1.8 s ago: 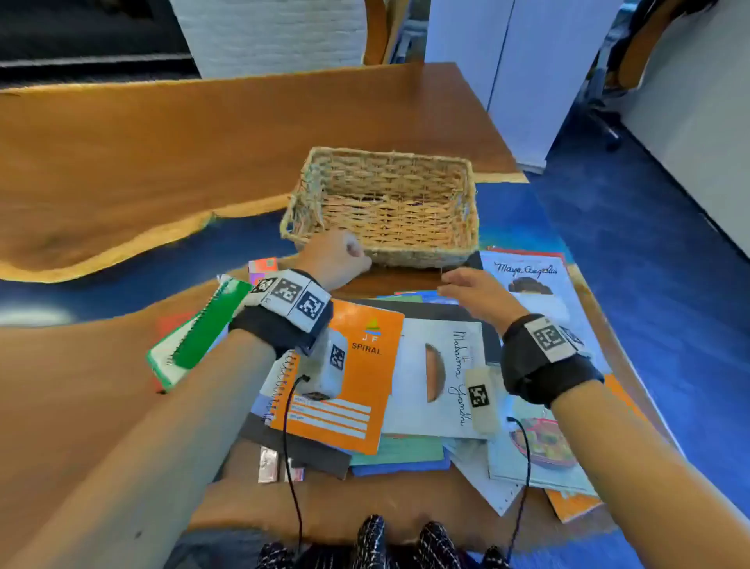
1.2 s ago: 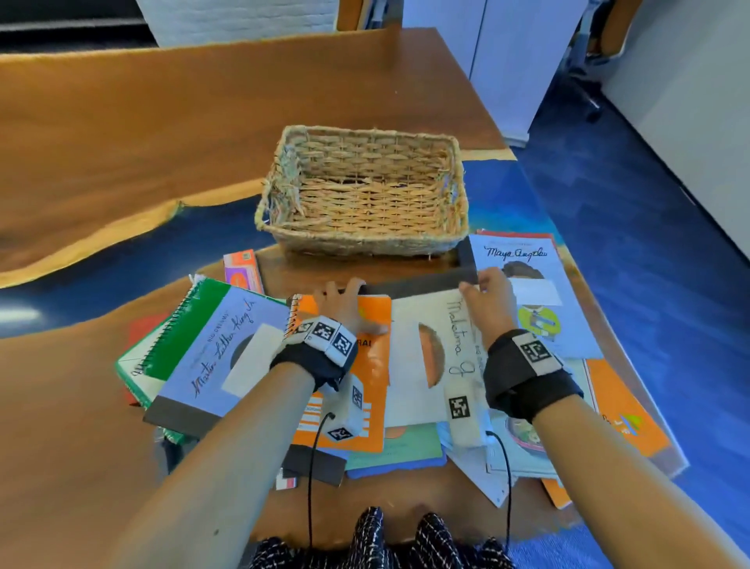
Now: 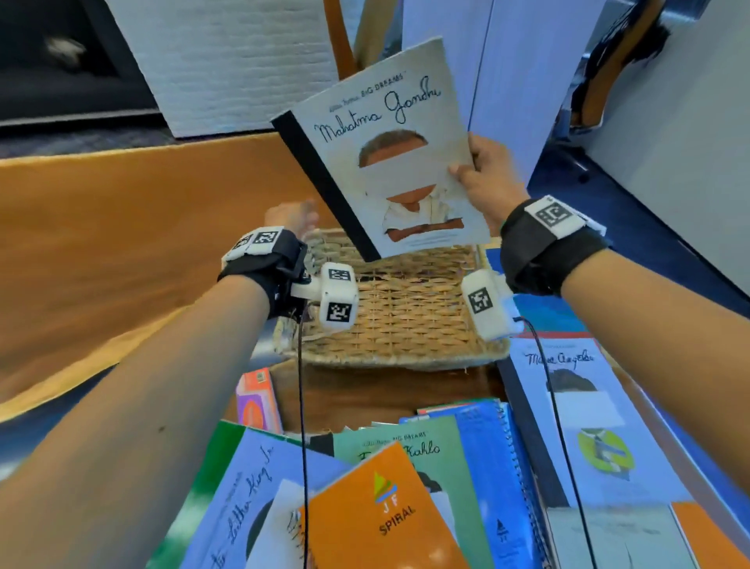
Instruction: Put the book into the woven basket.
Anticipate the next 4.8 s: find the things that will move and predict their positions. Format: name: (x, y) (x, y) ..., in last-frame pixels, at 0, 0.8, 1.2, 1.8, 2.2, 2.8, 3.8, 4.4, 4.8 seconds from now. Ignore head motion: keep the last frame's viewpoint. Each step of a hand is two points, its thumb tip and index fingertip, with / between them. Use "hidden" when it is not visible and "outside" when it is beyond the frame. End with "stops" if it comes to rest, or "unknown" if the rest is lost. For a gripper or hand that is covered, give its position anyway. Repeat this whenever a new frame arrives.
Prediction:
white Mahatma Gandhi book: (387, 156) (347, 221) (340, 232) (351, 239) stops
light blue Maya Angelou book: (586, 417) (586, 417) (586, 417) (586, 417) (586, 417) (585, 399) (538, 270) (349, 231) (339, 243)
woven basket: (398, 299) (387, 327) (366, 333) stops
left hand: (309, 202)/(316, 206) (278, 307)/(276, 294) (272, 290)/(265, 275) (280, 291)/(274, 272) (300, 281)/(281, 252) (550, 364)/(547, 360) (456, 214)/(466, 199) (284, 200)/(297, 196) (279, 218)/(287, 223)
right hand: (451, 164)/(437, 150) (397, 232)/(389, 216) (386, 239)/(381, 228) (394, 261)/(410, 247) (431, 247)/(439, 237) (586, 389)/(601, 377) (592, 286)/(596, 289) (404, 240)/(405, 240) (396, 252)/(397, 257)

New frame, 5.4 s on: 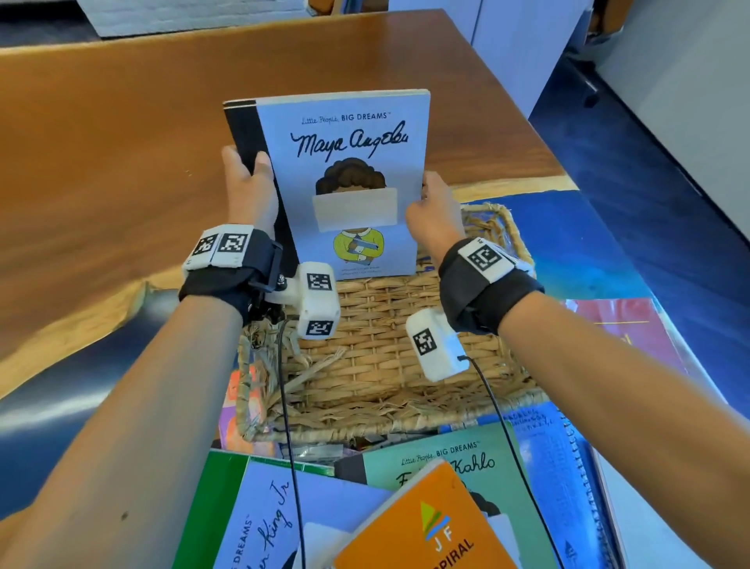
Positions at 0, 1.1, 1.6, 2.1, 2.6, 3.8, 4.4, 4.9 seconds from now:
light blue Maya Angelou book: (342, 194) (338, 105) stops
A Pinch of Love cookbook: (650, 522) (650, 522) (650, 522) (681, 564) (735, 414) (332, 205) (334, 203) (338, 228)
left hand: (258, 158)/(257, 152) (446, 275)/(433, 250) (591, 431)/(584, 387) (642, 487)/(599, 431) (649, 277)/(676, 288) (256, 166)/(230, 137) (269, 200)/(248, 167) (361, 334)/(366, 314)
right hand: (416, 206)/(409, 179) (574, 282)/(566, 254) (642, 492)/(659, 447) (663, 496)/(731, 455) outside (400, 156)/(402, 149) (398, 188)/(419, 164) (480, 328)/(478, 302)

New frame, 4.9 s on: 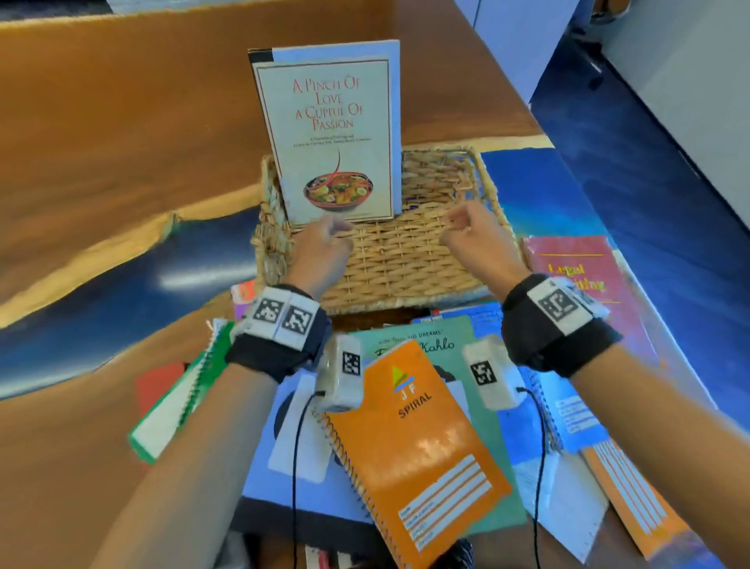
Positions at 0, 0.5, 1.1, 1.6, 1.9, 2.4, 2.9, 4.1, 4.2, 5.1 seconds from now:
green Frida Kahlo book: (445, 370) (445, 370) (451, 330) (432, 230) (423, 132) outside outside (348, 29) stops
left hand: (347, 232)/(353, 221) (404, 311)/(403, 304) (401, 269)/(376, 303) (364, 226)/(372, 217) (342, 127)/(346, 141) (282, 94)/(248, 78) (271, 142)/(275, 94) (304, 140)/(271, 127) (301, 141)/(271, 127) (290, 217)/(288, 198)
right hand: (441, 228)/(442, 211) (455, 342)/(465, 341) (508, 278)/(498, 258) (495, 158)/(492, 131) (495, 40)/outside outside outside (385, 146)/(394, 139) (383, 159)/(396, 140) (376, 237)/(380, 243)

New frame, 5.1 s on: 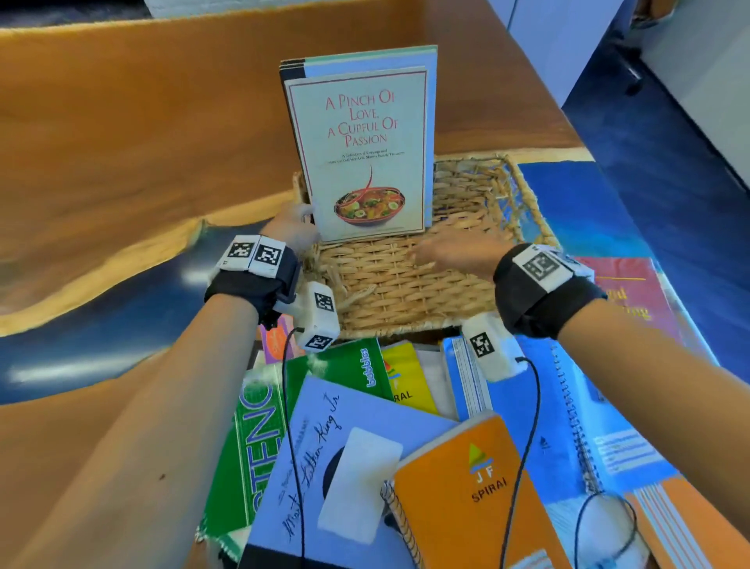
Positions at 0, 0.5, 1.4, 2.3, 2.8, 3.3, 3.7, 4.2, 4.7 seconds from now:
blue Martin Luther King Jr. book: (340, 475) (340, 475) (410, 338) (370, 139) (374, 71) outside (431, 81) (393, 78) (385, 55)
left hand: (320, 229)/(318, 210) (351, 341)/(314, 328) (408, 223)/(377, 251) (296, 75)/(296, 88) (284, 49)/(293, 77) (297, 53)/(293, 95) (302, 73)/(309, 92) (290, 57)/(310, 90) (330, 160)/(288, 159)
right hand: (408, 255)/(411, 259) (413, 372)/(399, 362) (440, 330)/(470, 346) (424, 132)/(425, 104) (448, 78)/(440, 41) outside (461, 133)/(450, 102) (430, 190)/(420, 158) (422, 190)/(422, 164)

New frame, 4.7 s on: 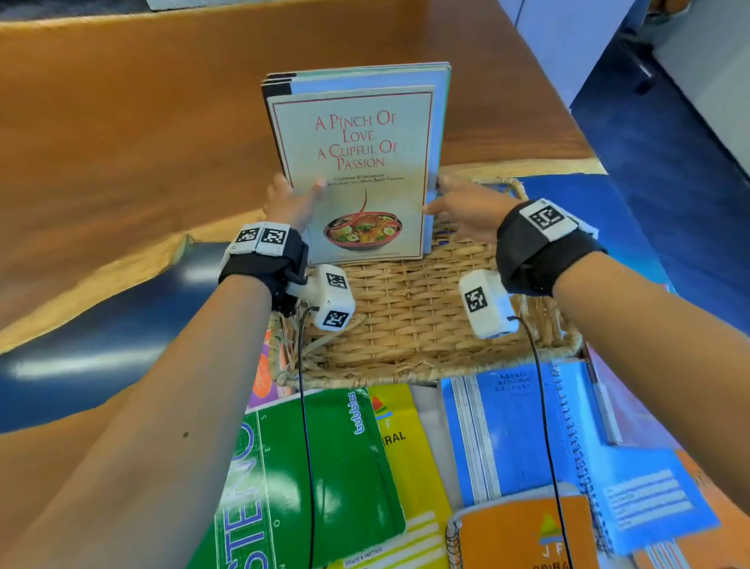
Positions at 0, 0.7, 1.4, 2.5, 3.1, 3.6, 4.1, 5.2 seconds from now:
green steno notepad: (302, 487) (302, 487) (302, 487) (412, 237) (344, 180) (345, 184) (347, 192) (353, 199)
left hand: (321, 178)/(276, 174) (302, 260)/(288, 246) (350, 426)/(302, 387) (351, 259)/(313, 243) (279, 148)/(279, 125) (293, 157)/(281, 131) (302, 168)/(274, 153) (556, 344)/(542, 370)
right hand: (420, 212)/(421, 181) (430, 388)/(411, 357) (432, 400)/(412, 369) (486, 298)/(477, 275) (397, 362)/(395, 357) (393, 372)/(395, 371) (391, 369)/(392, 370) (633, 365)/(672, 357)

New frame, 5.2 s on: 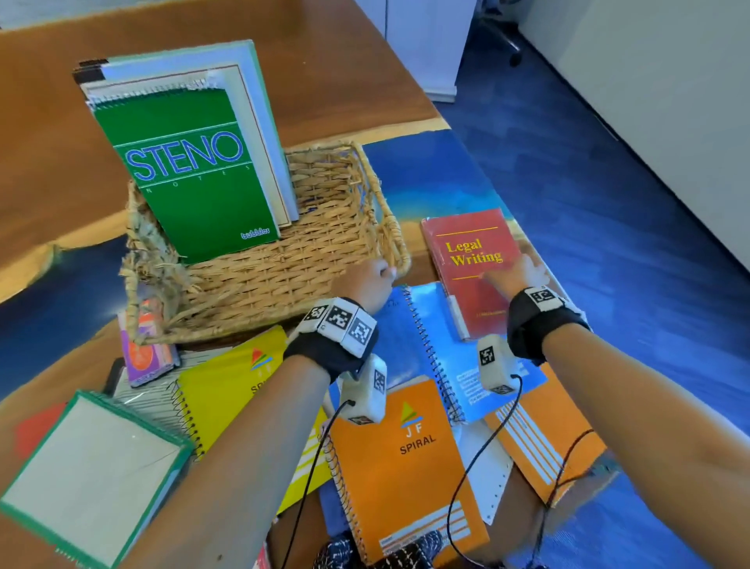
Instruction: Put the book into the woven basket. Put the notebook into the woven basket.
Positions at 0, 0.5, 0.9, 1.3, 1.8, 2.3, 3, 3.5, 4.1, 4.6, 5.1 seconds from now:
red Legal Writing book: (480, 270) (479, 271) (463, 168) (330, 116) (306, 192) (301, 191) (196, 149) (196, 175) stops
left hand: (391, 264)/(385, 288) (393, 269)/(389, 280) (376, 263)/(368, 285) (324, 272)/(332, 278) (167, 161)/(183, 166) (132, 142)/(91, 92) (91, 118)/(132, 133) (74, 110)/(121, 131) (91, 127)/(108, 146) (174, 186)/(157, 181) (314, 339)/(301, 299)
right hand: (474, 275)/(507, 264) (479, 270)/(498, 259) (502, 160)/(506, 167) (388, 150)/(394, 117) (343, 214)/(347, 191) (340, 209)/(339, 185) (251, 169)/(243, 147) (231, 179)/(258, 144) (262, 214)/(261, 210) (315, 284)/(307, 286) (367, 308)/(363, 311)

